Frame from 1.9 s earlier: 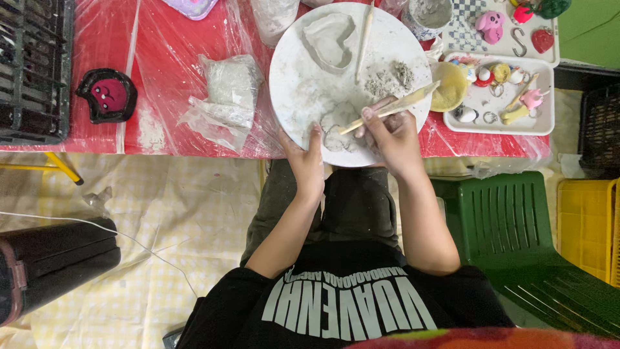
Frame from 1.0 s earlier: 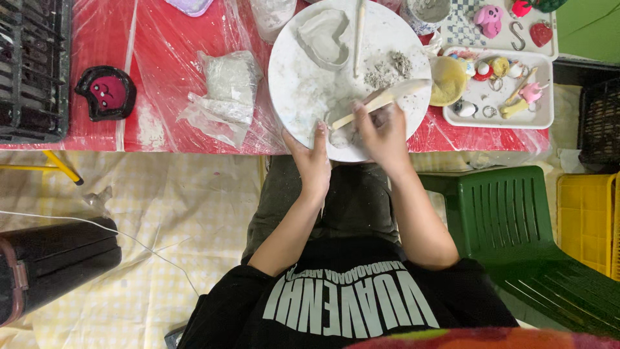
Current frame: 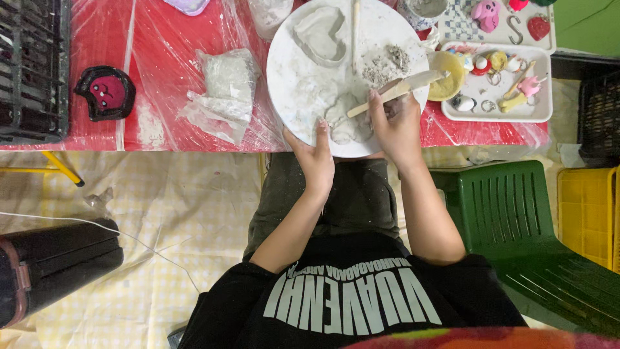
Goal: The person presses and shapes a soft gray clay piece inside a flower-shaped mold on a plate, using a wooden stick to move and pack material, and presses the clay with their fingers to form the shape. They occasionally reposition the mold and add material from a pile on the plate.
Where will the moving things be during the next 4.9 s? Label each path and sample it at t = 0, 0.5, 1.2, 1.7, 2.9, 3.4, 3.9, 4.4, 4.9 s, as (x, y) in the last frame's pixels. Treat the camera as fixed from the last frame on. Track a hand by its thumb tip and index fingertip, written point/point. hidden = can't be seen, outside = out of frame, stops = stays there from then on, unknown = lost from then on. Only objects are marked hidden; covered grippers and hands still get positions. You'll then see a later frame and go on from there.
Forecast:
wooden sculpting tool: (397, 91) (399, 90) (380, 106) (378, 108) (394, 99) (392, 91) (405, 87) (387, 82) (372, 75)
left hand: (321, 121)/(294, 111) (320, 119)/(290, 110) (317, 120)/(290, 115) (316, 121)/(286, 117) (314, 119)/(282, 114) (316, 118)/(288, 109) (316, 117)/(287, 108) (314, 113)/(279, 108) (311, 115)/(282, 106)
right hand: (370, 96)/(372, 103) (369, 95)/(371, 98) (362, 112)/(366, 109) (359, 115)/(362, 116) (371, 109)/(375, 104) (374, 97)/(377, 93) (378, 93)/(381, 97) (362, 95)/(368, 94) (349, 88)/(354, 89)

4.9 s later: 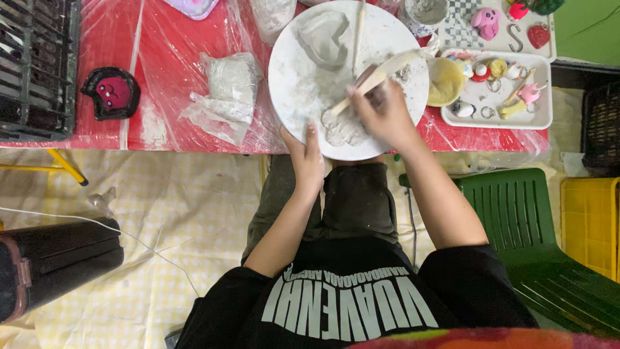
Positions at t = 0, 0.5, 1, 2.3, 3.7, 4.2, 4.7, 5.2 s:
wooden sculpting tool: (373, 80) (432, 142) (405, 124) (394, 180) (390, 183) (416, 176) (396, 171) (391, 177)
left hand: (312, 119)/(284, 110) (311, 128)/(299, 126) (312, 135)/(291, 120) (325, 152)/(304, 140) (303, 136)/(281, 127) (304, 136)/(279, 123) (292, 120)/(265, 115) (294, 123)/(271, 109)
right hand: (350, 93)/(355, 95) (410, 127)/(416, 133) (383, 126)/(389, 128) (387, 155)/(391, 156) (383, 163)/(388, 167) (402, 159)/(408, 164) (380, 154)/(390, 159) (385, 162)/(390, 169)

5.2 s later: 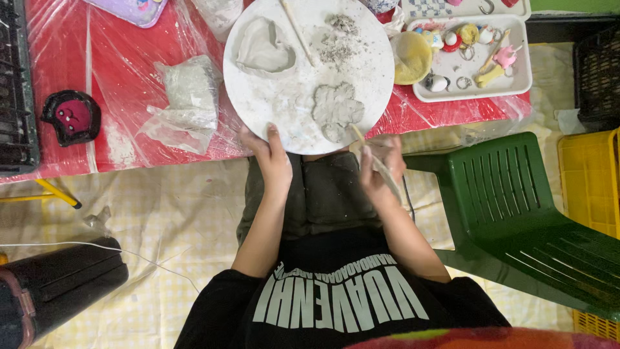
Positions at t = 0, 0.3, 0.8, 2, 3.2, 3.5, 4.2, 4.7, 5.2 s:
wooden sculpting tool: (376, 162) (382, 164) (400, 155) (384, 131) (384, 152) (394, 136) (389, 146) (374, 159) (405, 151)
left hand: (270, 120)/(246, 108) (326, 137)/(311, 107) (344, 140)/(344, 102) (346, 132)/(336, 84) (344, 134)/(340, 93) (340, 137)/(340, 107) (340, 137)/(340, 108) (339, 136)/(348, 108) (337, 138)/(347, 114)
right hand: (367, 147)/(374, 154) (363, 152)/(373, 156) (381, 138)/(388, 145) (366, 122)/(372, 124) (367, 134)/(374, 140) (369, 138)/(378, 138) (360, 137)/(366, 138) (357, 138)/(365, 141) (386, 131)/(395, 139)

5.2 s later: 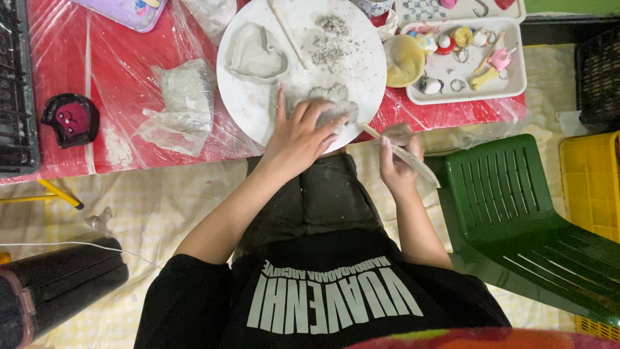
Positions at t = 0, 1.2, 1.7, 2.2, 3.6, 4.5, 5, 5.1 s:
wooden sculpting tool: (401, 153) (402, 33) (395, 13) outside (389, 117) (374, 165) (393, 133) (385, 144)
flower-shaped gray clay piece: (331, 109) (322, 116) (335, 114) (332, 113) (323, 115) (326, 115) (322, 118) (322, 118)
left hand: (334, 140)/(344, 116) (334, 137)/(330, 99) (345, 134)/(335, 96) (344, 136)/(323, 77) (329, 145)/(322, 84) (329, 149)/(320, 84) (322, 147)/(319, 87) (322, 147)/(318, 86)
right hand: (382, 133)/(391, 141) (381, 33)/(382, 39) unknown

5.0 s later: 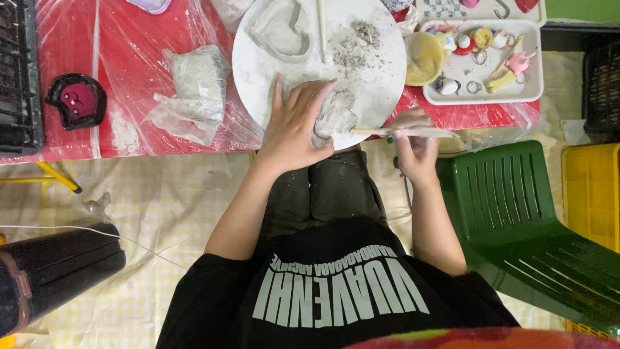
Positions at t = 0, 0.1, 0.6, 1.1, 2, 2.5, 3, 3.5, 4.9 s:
wooden sculpting tool: (403, 132) (394, 143) (393, 144) (409, 118) (380, 164) (374, 159) (368, 156) (369, 159) (377, 137)
flower-shaped gray clay piece: (332, 112) (332, 113) (331, 113) (329, 114) (331, 112) (330, 110) (329, 110) (329, 110) (318, 109)
left hand: (330, 143)/(332, 81) (331, 142)/(331, 80) (328, 144)/(330, 82) (337, 139)/(329, 80) (344, 134)/(333, 80) (342, 134)/(334, 81) (342, 132)/(332, 81) (342, 133)/(333, 80) (299, 111)/(305, 91)
right hand: (392, 131)/(397, 127) (383, 139)/(387, 138) (384, 141)/(388, 138) (407, 111)/(407, 111) (377, 147)/(379, 159) (376, 147)/(375, 159) (370, 139)/(373, 152) (372, 149)/(374, 159) (369, 134)/(372, 133)

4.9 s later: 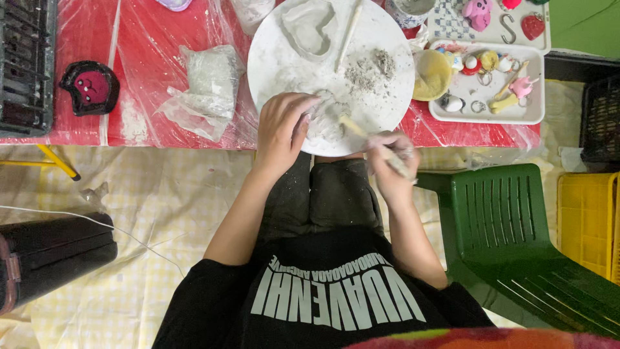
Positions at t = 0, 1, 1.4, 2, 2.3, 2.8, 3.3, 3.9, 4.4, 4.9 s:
wooden sculpting tool: (380, 148) (420, 127) (403, 132) (385, 134) (363, 151) (364, 151) (371, 147) (452, 120) hidden hidden
flower-shaped gray clay piece: (325, 116) (324, 117) (324, 116) (315, 112) (312, 110) (309, 109) (310, 109) (304, 108) (312, 110) (312, 108)
left hand: (305, 117)/(314, 98) (327, 156)/(337, 124) (324, 153)/(331, 125) (333, 155)/(327, 107) (326, 153)/(319, 111) (319, 145)/(313, 106) (316, 147)/(314, 110) (324, 135)/(324, 106) (333, 133)/(317, 93) (334, 133)/(302, 87)
right hand: (372, 145)/(376, 144) (417, 123)/(414, 120) (401, 131)/(403, 127) (375, 135)/(373, 129) (356, 152)/(358, 147) (357, 146)/(358, 143) (366, 140)/(369, 139) (446, 115)/(448, 111) unknown

